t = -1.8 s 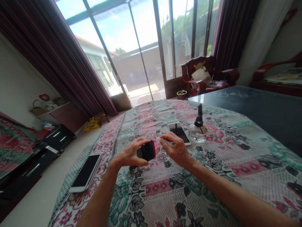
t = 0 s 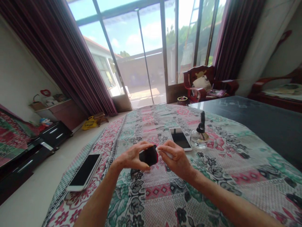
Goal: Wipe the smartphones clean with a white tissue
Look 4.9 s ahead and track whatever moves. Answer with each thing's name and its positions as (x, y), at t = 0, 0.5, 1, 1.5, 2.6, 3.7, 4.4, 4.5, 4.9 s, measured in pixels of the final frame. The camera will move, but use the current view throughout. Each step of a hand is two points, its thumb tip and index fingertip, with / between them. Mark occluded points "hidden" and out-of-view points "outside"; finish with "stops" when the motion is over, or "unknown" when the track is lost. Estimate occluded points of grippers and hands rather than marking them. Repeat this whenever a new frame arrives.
dark smartphone with red edges: (148, 156) (148, 157) (150, 160) (147, 158) (146, 159) (144, 160) (138, 157) (138, 158) (134, 162)
white tissue: (162, 151) (163, 151) (165, 151) (163, 152) (162, 150) (162, 151) (152, 136) (154, 137) (164, 164)
left hand: (148, 170)/(155, 146) (149, 171)/(156, 148) (151, 173)/(158, 151) (148, 171)/(155, 148) (146, 173)/(156, 150) (148, 172)/(155, 148) (143, 150)/(145, 136) (144, 148)/(141, 134) (142, 149)/(136, 144)
right hand: (161, 151)/(157, 149) (162, 151)/(158, 149) (163, 150)/(159, 150) (161, 151)/(157, 150) (160, 150)/(156, 147) (160, 150)/(156, 148) (151, 138)/(148, 137) (153, 138)/(151, 138) (151, 147)/(149, 147)

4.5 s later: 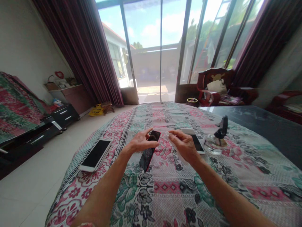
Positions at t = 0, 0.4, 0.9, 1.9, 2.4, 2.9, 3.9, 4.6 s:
dark smartphone with red edges: (149, 152) (143, 155) (149, 151) (153, 155) (149, 144) stops
white tissue: (170, 134) (176, 163) (176, 161) (176, 161) (177, 157) (176, 160) (163, 143) (165, 141)
left hand: (157, 143)/(153, 129) (153, 144)/(146, 137) (142, 151)/(147, 136) (150, 163)/(151, 149) (153, 153)/(158, 138) (149, 150)/(155, 135) stops
right hand: (170, 135)/(167, 135) (164, 144)/(162, 143) (165, 142)/(163, 140) (165, 141)/(163, 140) (167, 137)/(165, 136) (165, 139)/(162, 137) (162, 141)/(158, 140) (163, 140)/(160, 139)

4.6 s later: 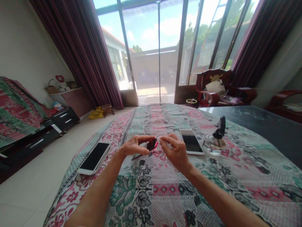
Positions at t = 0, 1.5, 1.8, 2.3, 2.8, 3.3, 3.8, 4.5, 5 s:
white tissue: (163, 142) (166, 143) (165, 143) (166, 144) (162, 144) (163, 144) (162, 145) (180, 172) (172, 167)
right hand: (161, 141)/(158, 140) (162, 141)/(159, 140) (162, 142)/(159, 141) (162, 142)/(159, 141) (161, 143)/(158, 142) (160, 143)/(157, 142) (160, 143)/(157, 143) (161, 145)/(158, 149) (163, 149)/(158, 144)

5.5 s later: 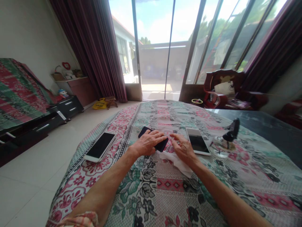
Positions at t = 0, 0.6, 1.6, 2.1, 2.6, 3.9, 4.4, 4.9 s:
dark smartphone with red edges: (153, 139) (153, 139) (161, 134) (178, 127) (193, 132) (201, 139) (198, 137) hidden
left hand: (154, 147)/(167, 138) (139, 137)/(143, 133) (159, 139)/(160, 134) (172, 132)/(172, 125) (192, 139)/(193, 134) (191, 143)/(193, 145) (190, 143)/(192, 143) unknown
right hand: (173, 140)/(169, 135) (161, 148)/(160, 136) (158, 146)/(164, 132) (174, 138)/(176, 126) (192, 139)/(190, 135) (203, 154)/(204, 150) (200, 150)/(200, 148) (214, 150)/(220, 154)

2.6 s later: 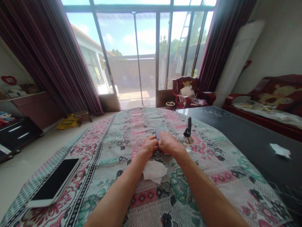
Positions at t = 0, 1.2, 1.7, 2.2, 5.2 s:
dark smartphone with red edges: (159, 136) (166, 141) (164, 139) hidden (173, 139)
left hand: (162, 142)/(162, 136) (162, 146)/(164, 147) (161, 145)/(163, 145) unknown
right hand: (161, 142)/(160, 138) (172, 154)/(173, 149) (169, 151)/(170, 148) (179, 148)/(184, 150) (180, 138)/(179, 140)

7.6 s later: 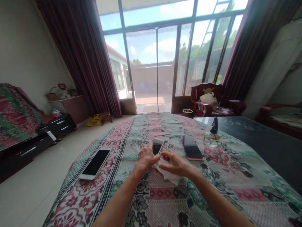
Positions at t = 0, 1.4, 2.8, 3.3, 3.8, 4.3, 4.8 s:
white tissue: (169, 174) (170, 163) (159, 162) (156, 150) (157, 167) (155, 149) (154, 164)
white smartphone: (157, 148) (159, 159) (160, 162) (161, 163) (160, 160) (161, 163) (161, 161)
left hand: (158, 155)/(153, 146) (152, 155)/(155, 156) (153, 159)/(158, 151) (154, 157)/(157, 156) (153, 159)/(156, 159) stops
right hand: (162, 166)/(161, 161) (172, 154)/(166, 151) (159, 157)/(158, 161) (157, 148)/(157, 152) (157, 162)/(155, 166) (156, 147)/(156, 151) (157, 167)/(156, 166)

